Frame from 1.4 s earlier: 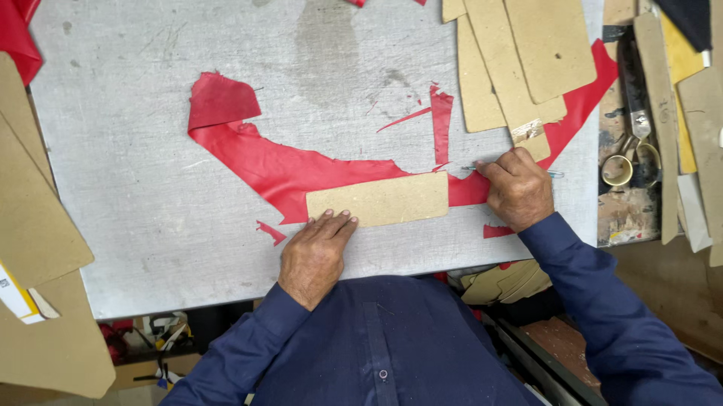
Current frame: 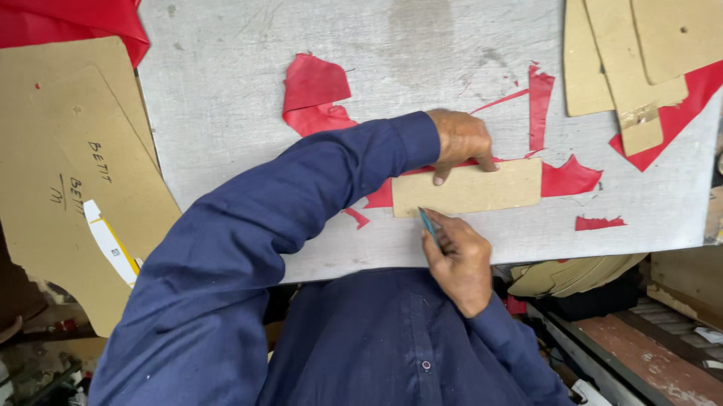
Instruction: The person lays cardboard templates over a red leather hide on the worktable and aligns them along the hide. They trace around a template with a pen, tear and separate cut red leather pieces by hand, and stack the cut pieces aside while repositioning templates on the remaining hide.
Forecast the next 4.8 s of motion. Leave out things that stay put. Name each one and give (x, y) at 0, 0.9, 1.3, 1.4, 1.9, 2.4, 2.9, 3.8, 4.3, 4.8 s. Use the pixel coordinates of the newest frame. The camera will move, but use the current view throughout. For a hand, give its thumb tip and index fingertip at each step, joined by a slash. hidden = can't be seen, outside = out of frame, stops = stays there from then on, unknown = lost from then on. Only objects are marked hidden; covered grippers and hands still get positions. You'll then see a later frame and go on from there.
rectangular cardboard template: (467, 188) (466, 190) (462, 228) (458, 227) (458, 227) (458, 227) (458, 227) (458, 227) (458, 227) (434, 218)
blue pen-like cutting knife: (429, 224) (400, 243) (530, 204) (493, 181) (471, 192) (487, 171) (555, 161) (604, 145) (514, 193) (496, 231)
long irregular red leather hide: (333, 124) (333, 124) (333, 124) (333, 124) (333, 124) (333, 124) (333, 124) (402, 141) (423, 134) (410, 140)
rectangular red leather strip: hidden hidden hidden hidden (448, 187) (437, 188) (482, 157) (694, 118) stops
left hand: (433, 179)/(494, 169) (439, 181)/(490, 172) (421, 238)/(440, 196) (425, 234)/(422, 171) (430, 229)/(410, 159) (430, 225)/(400, 155) (429, 223)/(400, 155) (301, 116)/(288, 99) (323, 173)/(303, 163) (303, 177)/(270, 163)
right hand: (429, 232)/(433, 210) (398, 238)/(398, 218) (499, 212)/(514, 186) (480, 199)/(490, 168) (471, 195)/(474, 170) (471, 188)/(486, 164) (543, 160)/(549, 154) (561, 151)/(562, 140) (490, 214)/(495, 174) (477, 239)/(464, 209)

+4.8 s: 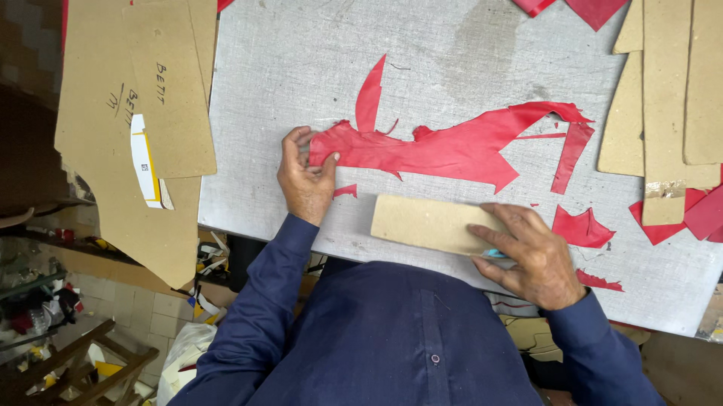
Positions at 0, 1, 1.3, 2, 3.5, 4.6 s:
rectangular cardboard template: (441, 226) (424, 167) (420, 167) (423, 165) (445, 169) (418, 165)
blue pen-like cutting knife: (495, 254) (482, 211) (480, 209) (481, 206) (432, 142) (494, 188)
long irregular red leather hide: (441, 150) (467, 132) stops
left hand: (333, 154)/(308, 131) (360, 182)/(358, 165) (355, 181)/(355, 164) (402, 203)/(410, 178) (433, 223)/(422, 195) (443, 199)/(451, 168)
right hand: (475, 257)/(471, 224) (471, 200)/(482, 183) (471, 200)/(479, 181) (475, 201)/(480, 185) (388, 148)/(374, 139) (493, 187)/(497, 171)

